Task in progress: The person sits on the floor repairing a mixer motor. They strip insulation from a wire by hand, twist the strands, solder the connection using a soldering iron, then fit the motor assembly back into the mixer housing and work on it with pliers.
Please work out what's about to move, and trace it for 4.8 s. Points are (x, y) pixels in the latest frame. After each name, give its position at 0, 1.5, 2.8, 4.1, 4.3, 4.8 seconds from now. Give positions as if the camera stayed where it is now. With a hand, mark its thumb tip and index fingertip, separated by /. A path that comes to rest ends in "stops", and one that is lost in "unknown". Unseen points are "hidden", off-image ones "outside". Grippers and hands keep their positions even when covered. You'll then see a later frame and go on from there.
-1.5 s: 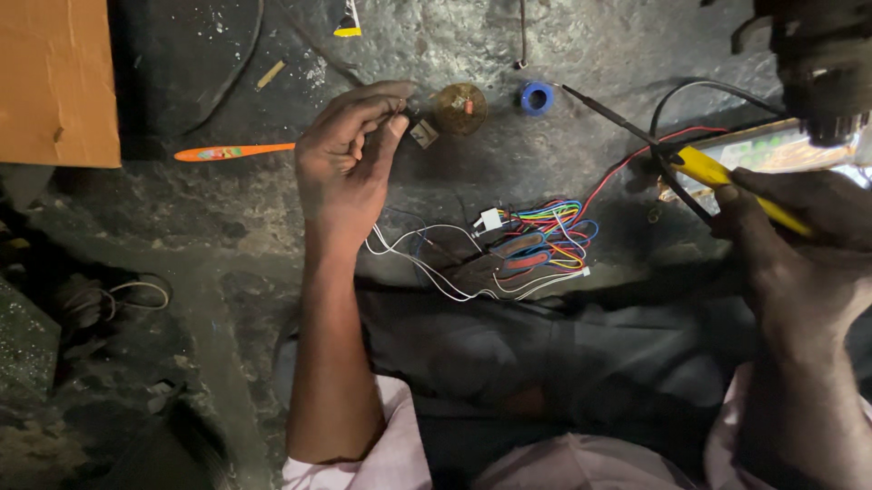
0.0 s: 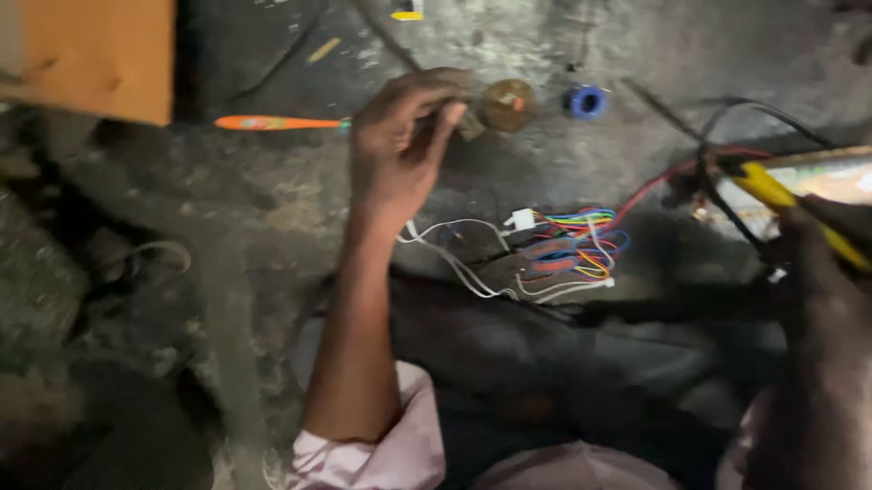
yellow soldering iron: (766, 186) (658, 193) (645, 197) (649, 193) stops
left hand: (462, 105)/(459, 90) (480, 95)/(469, 91) stops
right hand: (794, 232)/(803, 218) (682, 232)/(702, 223) (667, 235)/(686, 223) (672, 230)/(692, 219) (672, 228)/(694, 218) (673, 224)/(695, 211)

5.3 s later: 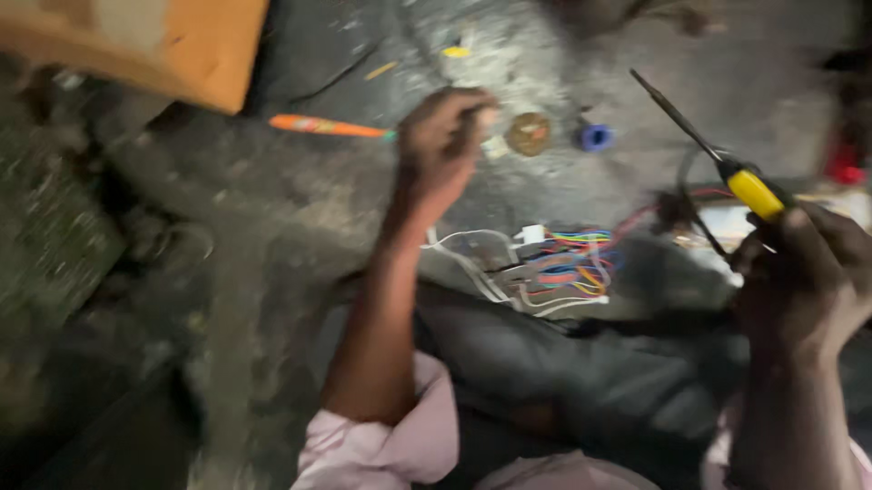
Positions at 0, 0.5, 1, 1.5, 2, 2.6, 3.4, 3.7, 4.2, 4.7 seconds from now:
bundle of multicolored wires: (572, 263) (572, 263) (572, 263) (572, 263) (572, 263) (598, 251) (616, 282) (635, 277) (762, 239) (762, 239)
thick gray cable: (420, 19) outside outside outside hidden hidden hidden hidden hidden hidden
left hand: (487, 108)/(491, 101) (384, 73)/(392, 73) (354, 60)/(384, 58) (415, 75)/(330, 56) (610, 222)/(599, 186) (576, 257)/(597, 224) (565, 201)/(586, 143) (566, 137)/(538, 91) unknown
right hand: (799, 219)/(784, 210) outside outside outside (732, 439)/(749, 414) (610, 309)/(608, 279) (719, 379)/(706, 346) (764, 325)/(746, 289) (736, 183)/(703, 166) (540, 234)/(521, 206)

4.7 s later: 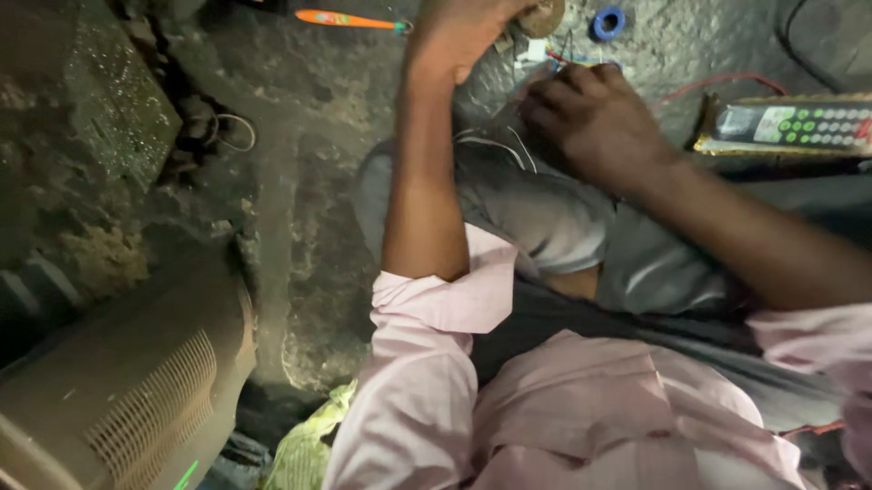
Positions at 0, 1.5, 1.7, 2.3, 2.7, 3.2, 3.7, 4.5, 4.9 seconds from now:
pliers with blue and orange handles: hidden (655, 102) (637, 123) (706, 72) (692, 55) (683, 61) (682, 64) (729, 56) (759, 16)
left hand: outside (608, 17)/outside (619, 14)/outside (652, 27)/outside (637, 33)/outside (638, 42)/outside (599, 59)/outside outside outside
right hand: (548, 138)/(531, 107) (636, 130)/(642, 117) (636, 150)/(654, 121) (680, 94)/(689, 57) (685, 73)/(720, 23) (698, 88)/(709, 55) (668, 83)/(698, 77) (724, 48)/(708, 73) (717, 58)/(744, 61)

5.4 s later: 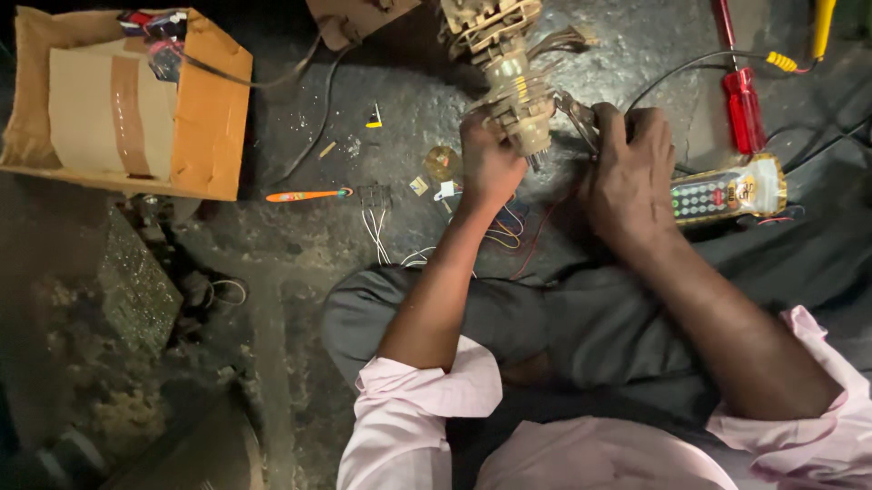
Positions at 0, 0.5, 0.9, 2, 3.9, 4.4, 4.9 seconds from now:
pliers with blue and orange handles: (583, 125) (579, 128) (576, 129) (569, 132) (782, 59) (712, 17) outside
left hand: (523, 135)/(538, 112) (544, 124)/(551, 112) (539, 128)/(550, 114) (565, 143)/(541, 118) outside outside outside
right hand: (598, 163)/(601, 104) (591, 159)/(596, 121) (589, 161)/(596, 125) (572, 151)/(590, 144) (744, 70)/(727, 81) (679, 53)/(671, 41) outside

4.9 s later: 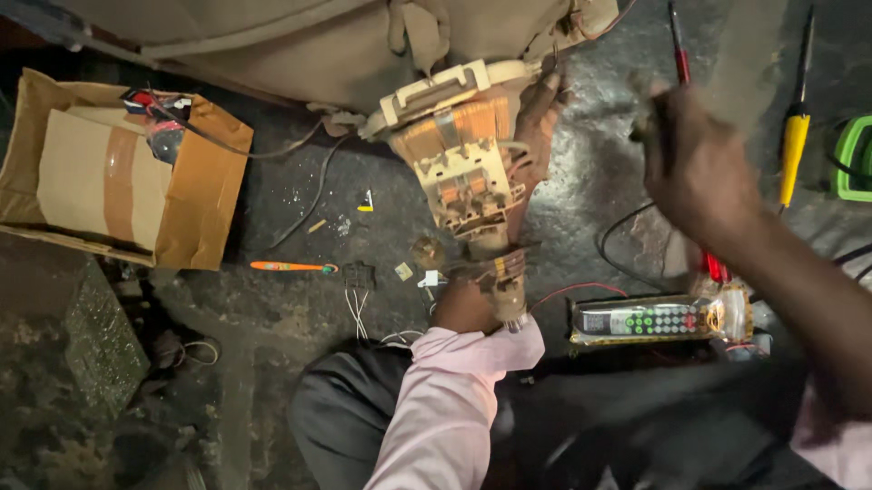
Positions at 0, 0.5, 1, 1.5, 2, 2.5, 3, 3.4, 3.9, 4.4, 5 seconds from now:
pliers with blue and orange handles: (651, 116) (556, 172) (617, 99) (581, 88) (577, 90) (580, 87) (577, 90) (581, 88) (580, 88) (577, 93) (604, 65)
thin dark wire: hidden (562, 53) (551, 64) (545, 70) stops
left hand: (521, 78)/(527, 44) (556, 87)/(562, 68) (494, 162)/(529, 66) (535, 77)/(553, 74) (537, 76)/(546, 72) (533, 74)/(542, 69) (522, 78)/(534, 70) (531, 72)/(540, 67) (535, 67)/(543, 64) stops
right hand: (643, 128)/(662, 114) (548, 192)/(557, 141) (615, 116)/(632, 92) (594, 108)/(607, 83) (575, 104)/(599, 86) (618, 108)/(617, 95) (607, 112)/(615, 86) (611, 102)/(616, 82) (601, 112)/(609, 79) (594, 112)/(601, 90) (608, 111)/(620, 90)

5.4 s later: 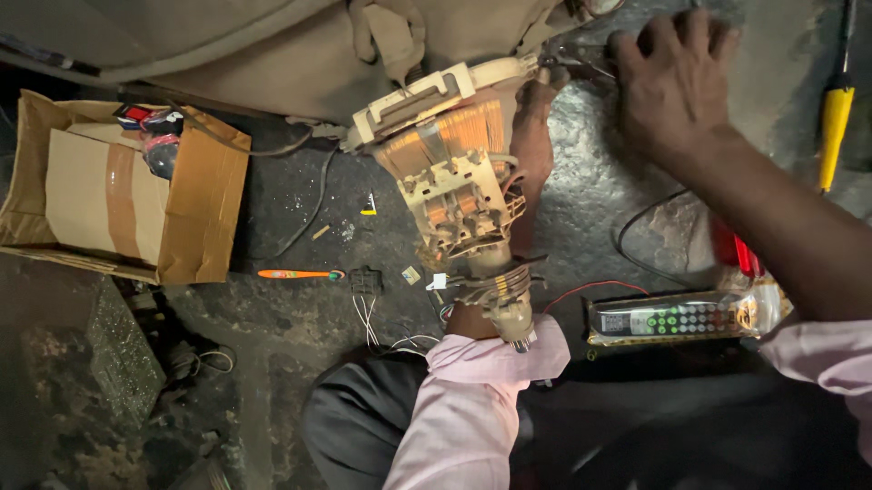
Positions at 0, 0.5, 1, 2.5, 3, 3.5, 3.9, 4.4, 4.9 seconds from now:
pliers with blue and orange handles: (594, 60) (582, 71) (582, 73) (609, 80) (662, 241) (646, 230) (647, 215) (617, 186) (594, 161)
left hand: (542, 83)/(537, 76) (560, 83)/(547, 68) (562, 78)/(550, 58) (559, 79)/(551, 40) (518, 1)/(523, 17) (507, 36)/(497, 17) (483, 96)/(469, 62) (489, 98)/(523, 72) (536, 74)/(530, 66)
right hand: (637, 98)/(628, 57) (623, 88)/(617, 65) (613, 88)/(617, 72) (625, 98)/(637, 71) (680, 272)/(689, 247) (658, 266)/(676, 240) (653, 245)/(671, 232) (611, 205)/(609, 203) (592, 179)/(605, 162)

